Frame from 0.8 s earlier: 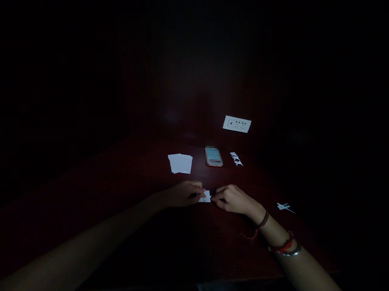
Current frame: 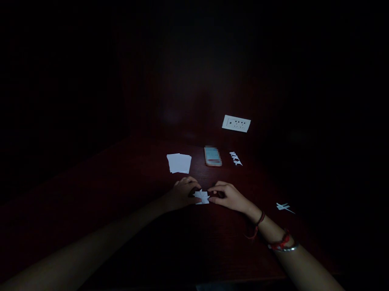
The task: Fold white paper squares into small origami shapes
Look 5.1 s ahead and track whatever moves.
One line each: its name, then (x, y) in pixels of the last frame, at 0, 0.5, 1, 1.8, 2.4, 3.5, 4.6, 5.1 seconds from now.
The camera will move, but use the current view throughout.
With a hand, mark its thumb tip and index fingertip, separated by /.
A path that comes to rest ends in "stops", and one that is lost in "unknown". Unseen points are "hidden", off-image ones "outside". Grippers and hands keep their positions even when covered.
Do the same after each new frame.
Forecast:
left hand: (200, 199)/(201, 190) (203, 195)/(206, 187) (191, 194)/(203, 197) (198, 203)/(206, 201) (196, 204)/(204, 199) (192, 207)/(206, 205) stops
right hand: (211, 201)/(207, 193) (210, 197)/(210, 195) (219, 196)/(207, 199) (212, 205)/(205, 201) (208, 207)/(206, 205) (208, 199)/(207, 200) (208, 201)/(208, 201) (209, 202)/(207, 205)

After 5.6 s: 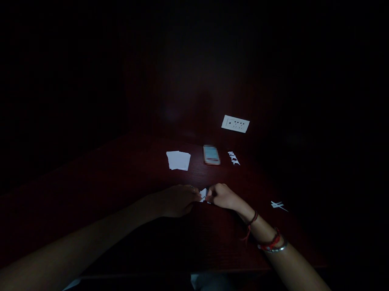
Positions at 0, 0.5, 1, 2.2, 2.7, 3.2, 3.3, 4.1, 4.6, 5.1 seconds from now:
right hand: (209, 199)/(207, 201) (208, 200)/(208, 201) (207, 201)/(210, 198) (213, 206)/(208, 208) (218, 201)/(205, 204) (213, 201)/(206, 196) (212, 202)/(206, 198) (211, 204)/(207, 198) (208, 193)/(207, 195) (208, 194)/(205, 195)

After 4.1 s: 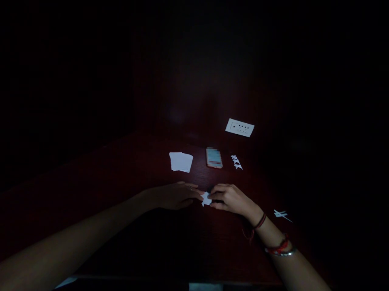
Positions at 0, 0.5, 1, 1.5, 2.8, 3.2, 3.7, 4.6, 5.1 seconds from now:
small folded white paper: (206, 199) (204, 193) (202, 193) (203, 194) (204, 191) (205, 190) (203, 192) (204, 194) (207, 192)
right hand: (213, 206)/(208, 199) (209, 194)/(208, 197) (209, 196)/(206, 197) (209, 198)/(206, 199) (208, 192)/(206, 191) (211, 191)/(205, 192) (214, 200)/(203, 199) (217, 196)/(207, 196) (209, 190)/(206, 181)

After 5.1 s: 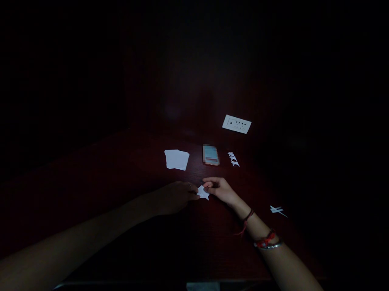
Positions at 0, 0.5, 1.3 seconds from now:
right hand: (205, 190)/(201, 181) (205, 191)/(201, 189) (207, 191)/(200, 194)

